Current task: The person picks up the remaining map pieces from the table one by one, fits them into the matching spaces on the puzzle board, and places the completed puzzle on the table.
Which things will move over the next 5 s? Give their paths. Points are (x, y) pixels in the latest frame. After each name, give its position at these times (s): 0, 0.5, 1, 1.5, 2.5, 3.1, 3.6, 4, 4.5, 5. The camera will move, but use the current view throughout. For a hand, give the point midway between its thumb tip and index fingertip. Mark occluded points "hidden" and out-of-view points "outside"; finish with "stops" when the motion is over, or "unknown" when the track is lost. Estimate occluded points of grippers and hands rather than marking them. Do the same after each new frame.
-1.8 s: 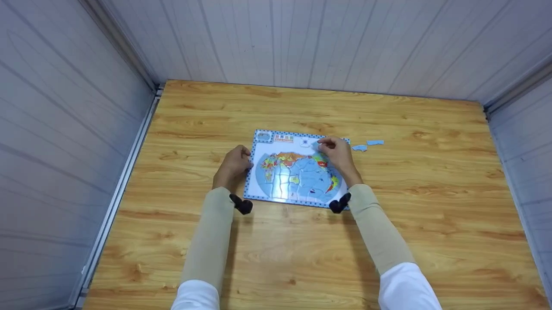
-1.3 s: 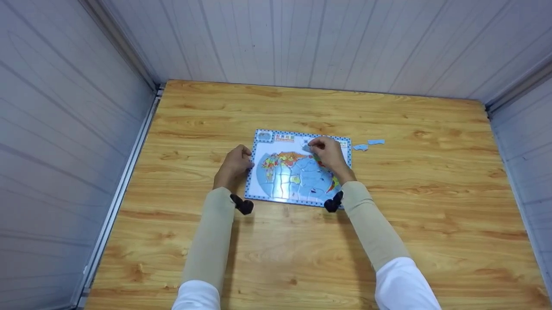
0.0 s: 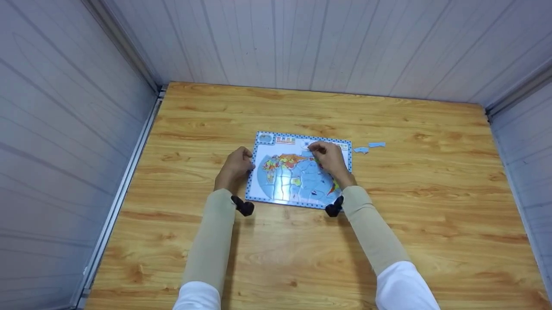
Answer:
long light blue puzzle piece: (377, 145) (377, 145) (377, 145) (377, 145) (377, 144) (375, 147) (374, 148) (372, 148) (361, 140) (339, 139)
right hand: (308, 149) (307, 149) (310, 149) (318, 144) (370, 140) (374, 147) (374, 148) (372, 148) (362, 140) (340, 139)

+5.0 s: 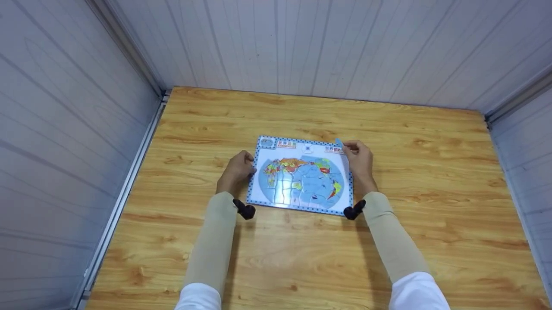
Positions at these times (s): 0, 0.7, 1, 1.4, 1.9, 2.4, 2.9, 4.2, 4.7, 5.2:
long light blue puzzle piece: (340, 144) (313, 146) (306, 148) (297, 150) (291, 152) stops
right hand: (341, 144) (315, 146) (307, 147) (299, 149) (293, 150) (291, 151) (292, 152) (311, 143) (328, 141) (345, 141)

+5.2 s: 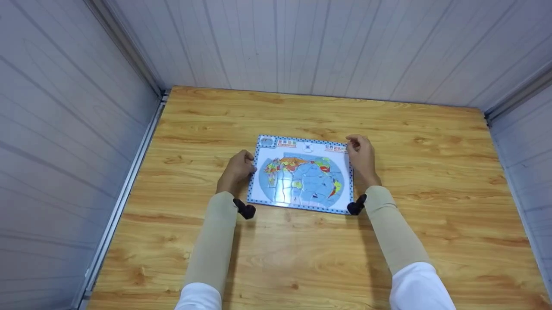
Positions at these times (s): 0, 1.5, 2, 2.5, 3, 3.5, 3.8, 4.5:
curved light blue puzzle piece: hidden (362, 153) (360, 153) (355, 148) (340, 145) (327, 144) (316, 147) (293, 152)
right hand: (345, 139) (363, 151) (363, 151) (359, 145) (343, 142) (330, 140) (320, 143) (296, 147)

